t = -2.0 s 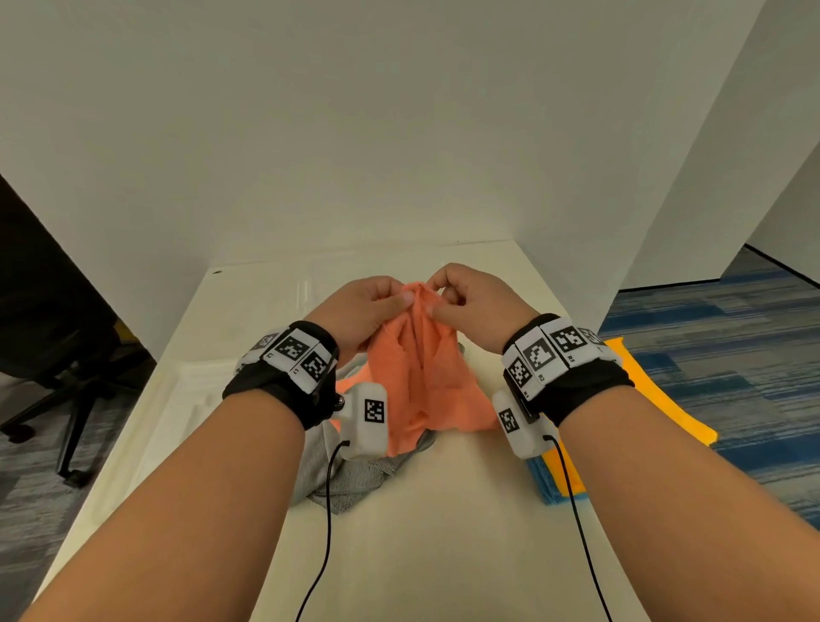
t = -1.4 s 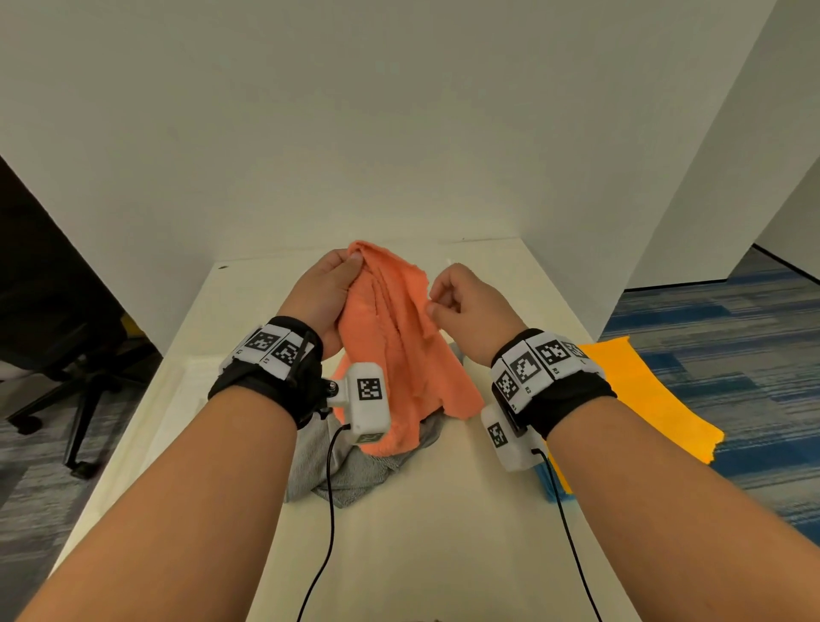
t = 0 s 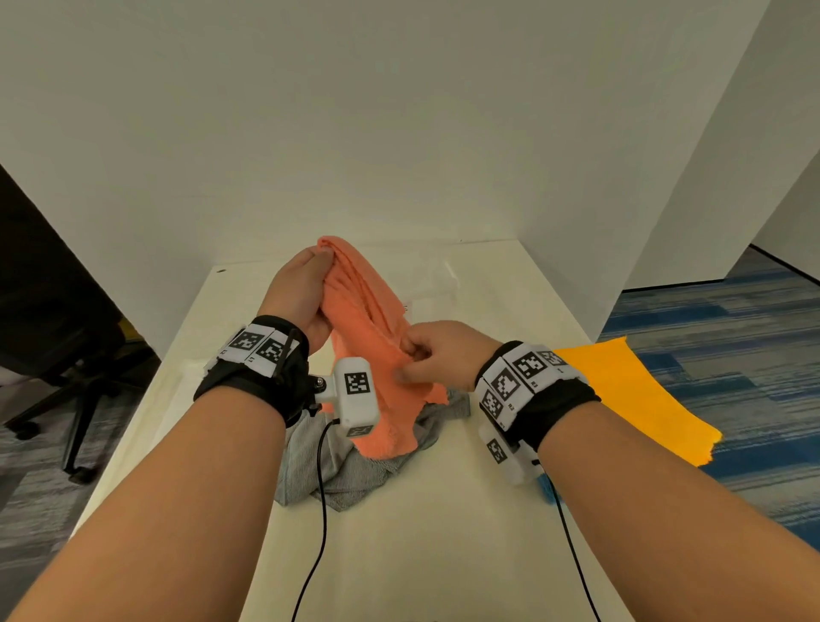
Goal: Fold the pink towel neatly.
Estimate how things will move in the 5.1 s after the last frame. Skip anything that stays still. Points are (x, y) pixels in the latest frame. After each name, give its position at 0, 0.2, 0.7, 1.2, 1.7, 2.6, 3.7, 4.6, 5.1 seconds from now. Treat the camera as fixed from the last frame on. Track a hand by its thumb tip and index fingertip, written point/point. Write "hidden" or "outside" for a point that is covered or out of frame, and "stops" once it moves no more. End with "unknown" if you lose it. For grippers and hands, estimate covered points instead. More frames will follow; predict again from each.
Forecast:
pink towel: (374, 344) (368, 345) (369, 348) (372, 350) (383, 354) (382, 362) (385, 361) (480, 354) (460, 356)
left hand: (330, 253)/(346, 254) (323, 256)/(335, 255) (320, 261)/(337, 261) (345, 262)/(364, 270) (320, 269)/(331, 270) (366, 265)/(365, 287) (350, 265)/(340, 288) (432, 304)/(441, 313) (450, 295)/(443, 286)
right hand: (393, 374)/(409, 367) (401, 373)/(404, 364) (403, 372)/(406, 369) (397, 351)/(393, 351) (422, 327)/(430, 328) (398, 358)/(410, 352) (442, 296)/(431, 296) (498, 248)/(474, 246) (471, 254)/(456, 254)

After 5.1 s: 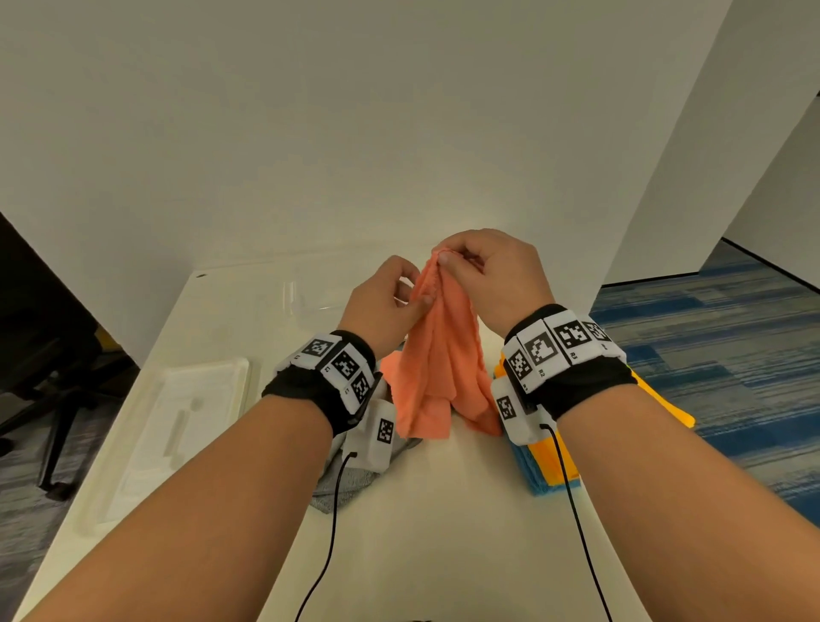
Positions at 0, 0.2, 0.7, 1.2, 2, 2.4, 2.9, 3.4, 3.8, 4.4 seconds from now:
pink towel: (441, 353) (441, 352) (434, 349) (427, 330) (412, 293) (411, 311) (419, 308) (428, 298) (451, 306) (428, 316)
left hand: (429, 293)/(422, 284) (422, 301)/(411, 307) (402, 302)/(384, 307) (281, 328)/(293, 318) (250, 214)/(247, 188) (258, 238)/(243, 200) (276, 247)/(306, 236) (276, 229)/(303, 223) (297, 293)/(333, 295) (290, 254)/(297, 235)
right hand: (448, 252)/(434, 252) (455, 245)/(441, 247) (470, 236)/(456, 239) (536, 213)/(521, 211) (601, 194)/(584, 182) (607, 219)/(586, 209) (611, 221)/(579, 190) (599, 212)/(601, 171) (589, 213)/(595, 176) (583, 219)/(575, 210)

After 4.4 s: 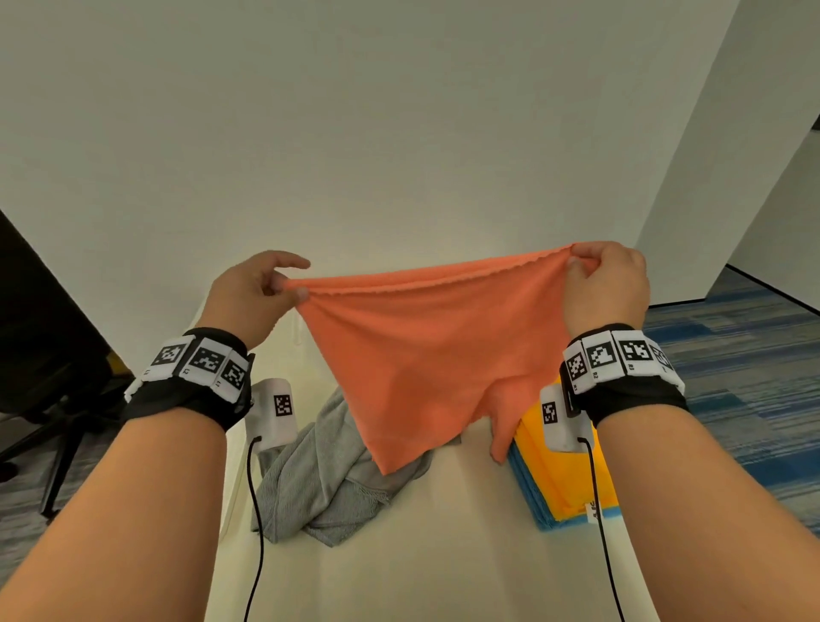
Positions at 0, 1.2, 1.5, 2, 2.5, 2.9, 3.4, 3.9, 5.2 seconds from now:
pink towel: (433, 349) (409, 392) (401, 391) (371, 351) (361, 317) (353, 313) (360, 324) (360, 316) (398, 385)
left hand: (302, 289)/(309, 271) (423, 328)/(422, 310) (413, 308)/(393, 322) (370, 228)/(369, 241) (364, 184)/(367, 197) (351, 177)/(351, 190) (338, 177)/(339, 194) (286, 163)/(292, 182) (424, 334)/(412, 339)
right hand: (581, 257)/(574, 247) (413, 295)/(408, 289) (424, 283)/(425, 274) (397, 342)/(388, 342) (375, 372)/(370, 356) (353, 376)/(340, 348) (407, 333)/(417, 312) (441, 354)/(448, 370) (425, 319)/(436, 317)

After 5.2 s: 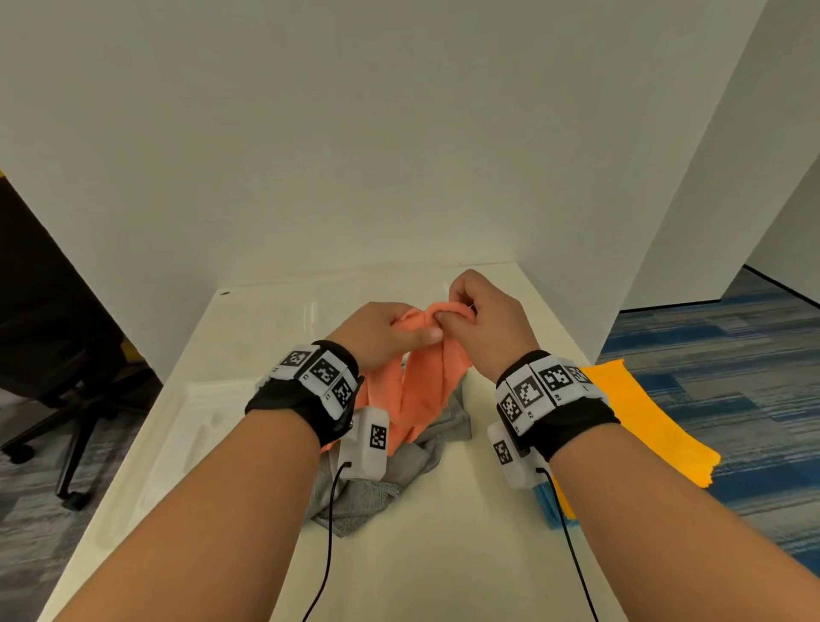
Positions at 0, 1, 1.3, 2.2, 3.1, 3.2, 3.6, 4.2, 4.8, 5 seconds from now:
pink towel: (413, 378) (403, 375) (396, 374) (383, 373) (402, 386) (402, 388) (402, 382) stops
left hand: (440, 328)/(427, 333) (404, 316)/(389, 332) (395, 313)/(381, 328) (385, 303)/(378, 315) (438, 312)/(430, 306) (440, 318)/(433, 310) (410, 313)/(400, 311) (394, 305)/(387, 313) (391, 305)/(381, 315) (400, 305)/(388, 314)
right hand: (442, 313)/(453, 311) (442, 320)/(443, 305) (458, 310)/(450, 297) (421, 346)/(429, 340) (448, 313)/(453, 312) (445, 313)/(451, 311) (440, 316)/(433, 305) (431, 311)/(429, 314) (435, 303)/(439, 288) (428, 310)/(416, 306)

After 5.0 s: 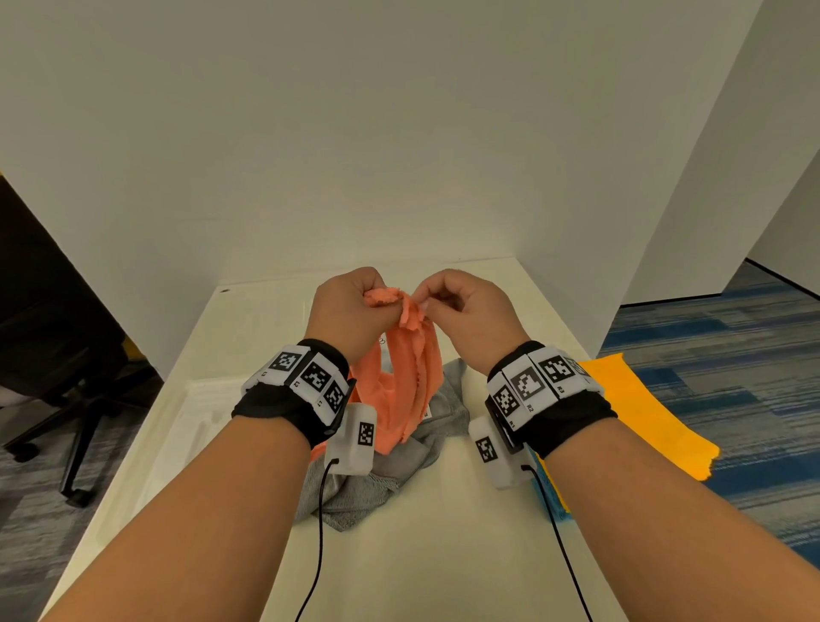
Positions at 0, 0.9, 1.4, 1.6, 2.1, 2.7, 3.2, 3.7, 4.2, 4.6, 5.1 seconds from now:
pink towel: (398, 375) (396, 356) (407, 310) (410, 318) (417, 334) (414, 317) (412, 357) (421, 403) (431, 419) (435, 425) (444, 399)
left hand: (397, 300)/(384, 309) (290, 245)/(307, 265) (201, 177)/(216, 230) (228, 186)/(231, 231) (242, 236)/(234, 274) (227, 207)/(241, 235) (249, 243)/(261, 272) (378, 304)/(370, 303) (420, 301)/(418, 289) (404, 264)/(417, 268) (424, 345)/(436, 321)
right hand: (424, 305)/(412, 300) (544, 272)/(529, 272) (618, 206)/(600, 200) (630, 209)/(614, 200) (629, 242)/(609, 232) (611, 230)/(596, 211) (584, 249)/(567, 234) (474, 297)/(459, 294) (429, 305)/(432, 298) (430, 314)/(425, 303) (468, 280)/(455, 268)

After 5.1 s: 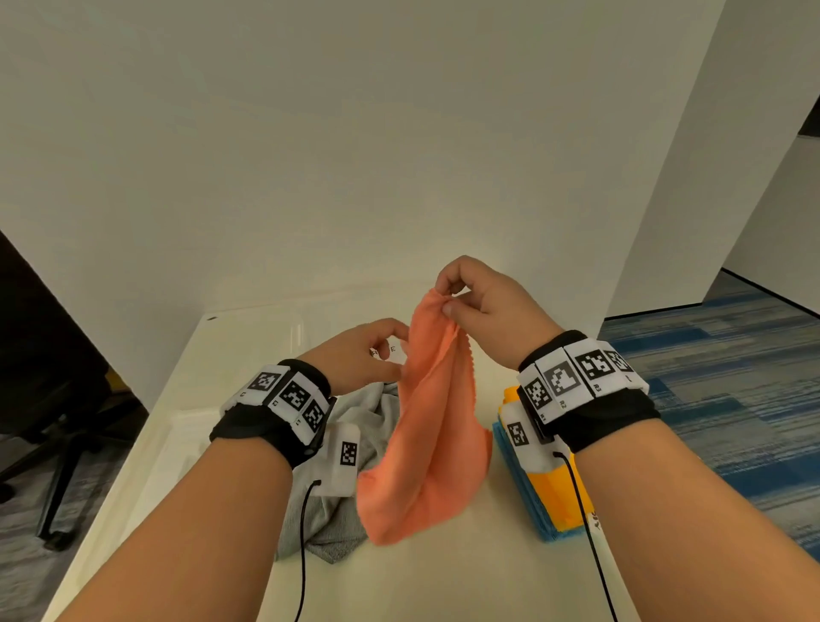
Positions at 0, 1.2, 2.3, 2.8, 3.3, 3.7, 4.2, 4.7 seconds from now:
pink towel: (429, 423) (430, 355) (403, 334) (418, 392) (423, 459) (420, 453) (415, 440) (415, 445)
left hand: (408, 370)/(420, 345) (377, 320)/(360, 319) (342, 283)/(345, 280) (356, 363)/(351, 375) (374, 466)/(371, 462) (375, 434)/(361, 436) (372, 408)/(360, 404) (401, 429)/(376, 435)
right hand: (448, 305)/(434, 295) (522, 270)/(511, 257) (503, 265)/(482, 257) (492, 330)/(507, 356) (493, 433)/(497, 433) (495, 406)/(492, 406) (451, 403)/(451, 388) (435, 451)/(449, 459)

